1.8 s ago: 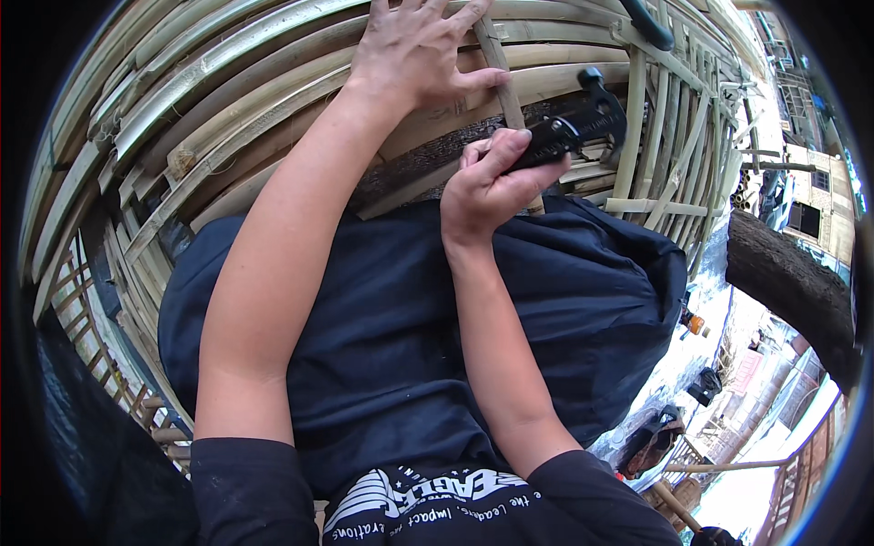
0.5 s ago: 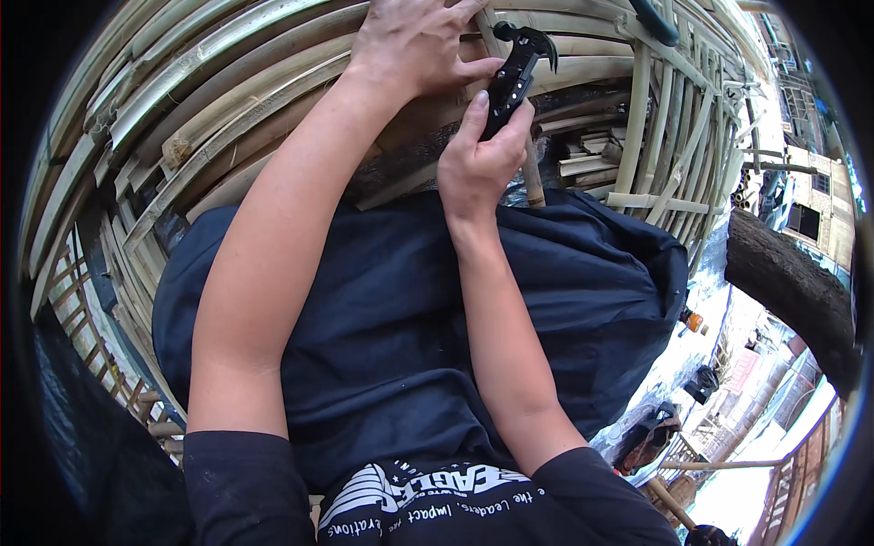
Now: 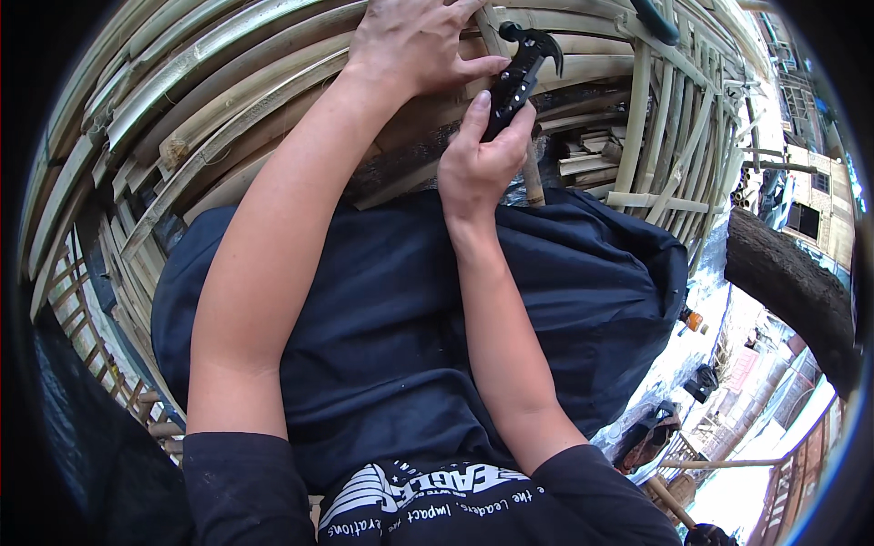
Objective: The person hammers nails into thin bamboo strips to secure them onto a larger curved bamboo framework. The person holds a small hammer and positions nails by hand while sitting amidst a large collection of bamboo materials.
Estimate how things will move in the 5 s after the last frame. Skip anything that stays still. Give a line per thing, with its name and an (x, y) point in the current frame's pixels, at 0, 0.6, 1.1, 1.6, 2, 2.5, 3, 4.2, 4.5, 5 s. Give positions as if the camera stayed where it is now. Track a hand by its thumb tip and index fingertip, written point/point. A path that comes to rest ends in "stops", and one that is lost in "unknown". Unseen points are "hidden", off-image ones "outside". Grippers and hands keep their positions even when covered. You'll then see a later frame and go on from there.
black multi-tool claw hammer: (515, 82) (580, 102) (575, 109) (574, 107) (592, 109) (582, 100) (580, 100) (552, 83) (555, 66) (571, 78)
short flat bamboo stick: (520, 116) (519, 94) (520, 102) (520, 98) (524, 110) (522, 103) (522, 105) (517, 76) (528, 61) (539, 76)
long thin bamboo strip: (276, 101) (294, 87) (294, 87) (294, 87) (294, 87) (294, 87) (266, 104) (263, 138) (268, 119) hidden
left hand: (500, 60)/outside (504, 47)/outside (496, 32)/(504, 23) (503, 18)/(489, 15) (513, 7)/outside (514, 2)/outside (492, 48)/outside (432, 37)/(416, 14) (432, 23)/(430, 5) outside/(423, 2)
right hand: (492, 95)/(509, 97) (544, 100)/(542, 110) (543, 104)/(539, 110) (546, 103)/(539, 114) (569, 103)/(562, 110) (560, 101)/(554, 106) (557, 102)/(552, 108) (530, 90)/(541, 106) (530, 77)/(548, 88) (541, 89)/(552, 104)

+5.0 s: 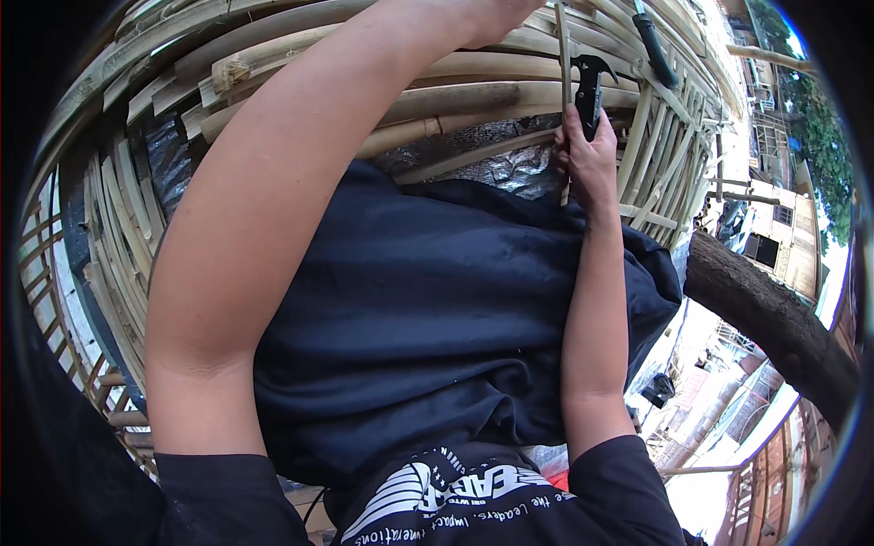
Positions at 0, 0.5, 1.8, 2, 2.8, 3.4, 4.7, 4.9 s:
black multi-tool claw hammer: (589, 98) (586, 98) (571, 99) (568, 100) (613, 99) (578, 37) (657, 41) (652, 35)
short flat bamboo stick: (567, 93) (562, 93) (551, 97) (548, 97) (543, 107) (551, 104) (604, 109) (598, 106)
long thin bamboo strip: hidden hidden (263, 57) (282, 67) (319, 56) (318, 61) (345, 98) (345, 98)
left hand: (503, 5)/(495, 11) (505, 4)/(503, 12) (485, 24)/(476, 20) (489, 40)/(476, 30) (487, 43)/(494, 26) (492, 44)/(496, 27) (620, 98)/(613, 95) (609, 93)/(603, 90)
right hand: (564, 103)/(568, 117) (563, 105)/(568, 118) (545, 104)/(553, 121) (544, 104)/(550, 120) (582, 91)/(588, 107) (549, 41)/(557, 57) (625, 42)/(621, 56) (620, 41)/(618, 56)

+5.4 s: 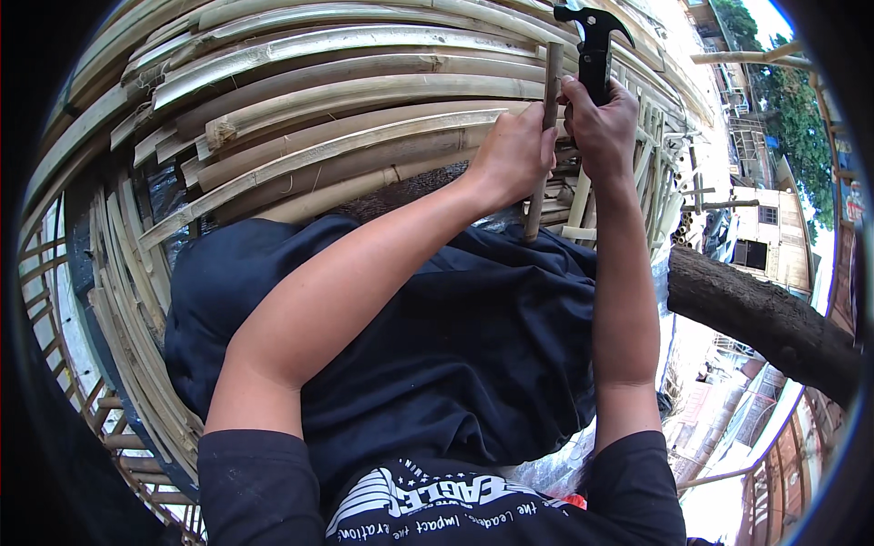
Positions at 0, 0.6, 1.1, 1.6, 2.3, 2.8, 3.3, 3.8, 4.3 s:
black multi-tool claw hammer: (594, 63) (615, 75) (608, 144) (597, 123) (605, 100) (609, 110) (615, 118) (614, 116) (621, 123)
right hand: (562, 75)/(564, 86) (581, 82)/(584, 98) (620, 149)/(619, 138) (605, 119)/(613, 117) (616, 95)/(626, 88) (626, 115)/(627, 105) (628, 129)/(631, 112) (630, 125)/(631, 111) (638, 135)/(640, 115)

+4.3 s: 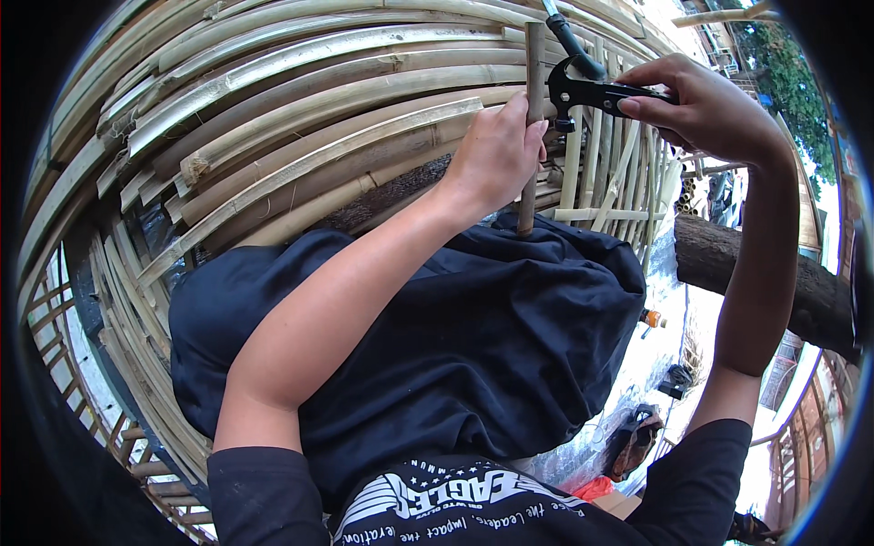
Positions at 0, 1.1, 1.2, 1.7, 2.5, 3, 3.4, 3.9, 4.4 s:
black multi-tool claw hammer: (601, 96) (618, 101) (623, 95) (662, 147) (550, 195) (501, 211) (464, 223) (457, 243) (504, 168)
short flat bamboo stick: (534, 126) (546, 130) (546, 130) (510, 125) (488, 126) (533, 112) stops
small metal nail: hidden hidden hidden hidden hidden (470, 189) (458, 182) (417, 152) (379, 126)
left hand: (539, 122)/(536, 121) (552, 128)/(551, 126) (555, 129)/(553, 127) (521, 116)/(518, 121) (496, 109)/(477, 115) (462, 179)/(466, 180) (459, 167)/(457, 172) (473, 196)/(471, 196) (378, 105)/(378, 110)
right hand: (619, 106)/(621, 85) (640, 112)/(644, 88) (646, 108)/(648, 86) (684, 170)/(687, 146) (550, 217)/(542, 191) unknown

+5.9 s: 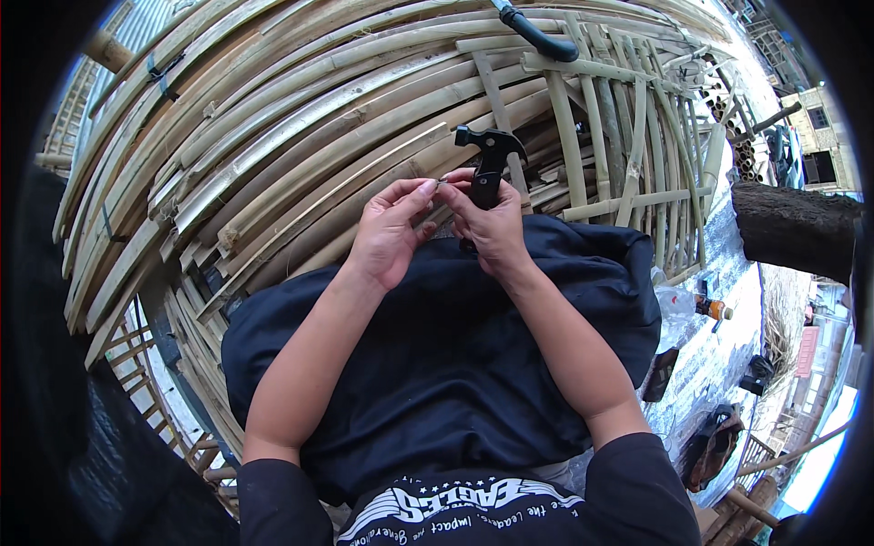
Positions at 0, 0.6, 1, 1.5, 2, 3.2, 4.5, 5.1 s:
black multi-tool claw hammer: (485, 180) (509, 160) (480, 134) (480, 132) (509, 128) (496, 107) (452, 90) (449, 90)
long thin bamboo strip: (317, 212) (321, 205) (323, 202) (324, 204) (320, 195) (313, 165) (298, 173) (295, 174)
small metal nail: (440, 183) (456, 161) (437, 143) (439, 140) (461, 127) (448, 112) (428, 101) hidden
left hand: (422, 185)/(424, 183) (409, 161)/(403, 141) (394, 166)/(395, 150) (393, 164)/(391, 149) (388, 149)/(382, 141) (384, 134)/(375, 117) (380, 136)/(384, 113) (386, 138)/(384, 117)
right hand: (441, 190)/(446, 182) (468, 160)/(467, 160) (446, 142)/(448, 145) (449, 141)/(452, 145) (471, 129)/(471, 131) (454, 113)/(455, 118) (433, 98)/(443, 105) (433, 100)/(443, 102)

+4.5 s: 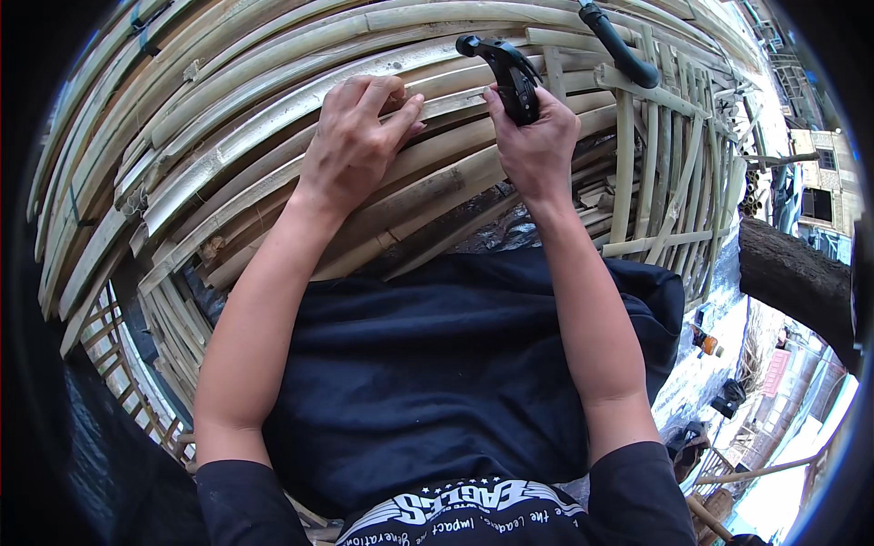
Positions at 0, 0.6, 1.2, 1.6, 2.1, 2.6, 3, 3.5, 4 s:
black multi-tool claw hammer: (516, 87) (513, 87) (494, 85) (502, 81) (537, 130) (527, 125) (585, 132) (534, 120) (535, 129)
left hand: (413, 126)/(424, 98) (421, 130)/(423, 103) (454, 110)/(457, 81) (464, 96)/(459, 85) (473, 94)/(463, 93) stops
right hand: (491, 93)/(500, 102) (491, 96)/(500, 100) (478, 92)/(484, 87) (477, 90)/(486, 86) (524, 140)/(536, 120) (526, 140)/(524, 129) (588, 143)/(554, 128) (523, 147)/(531, 146) (514, 157)/(529, 141)

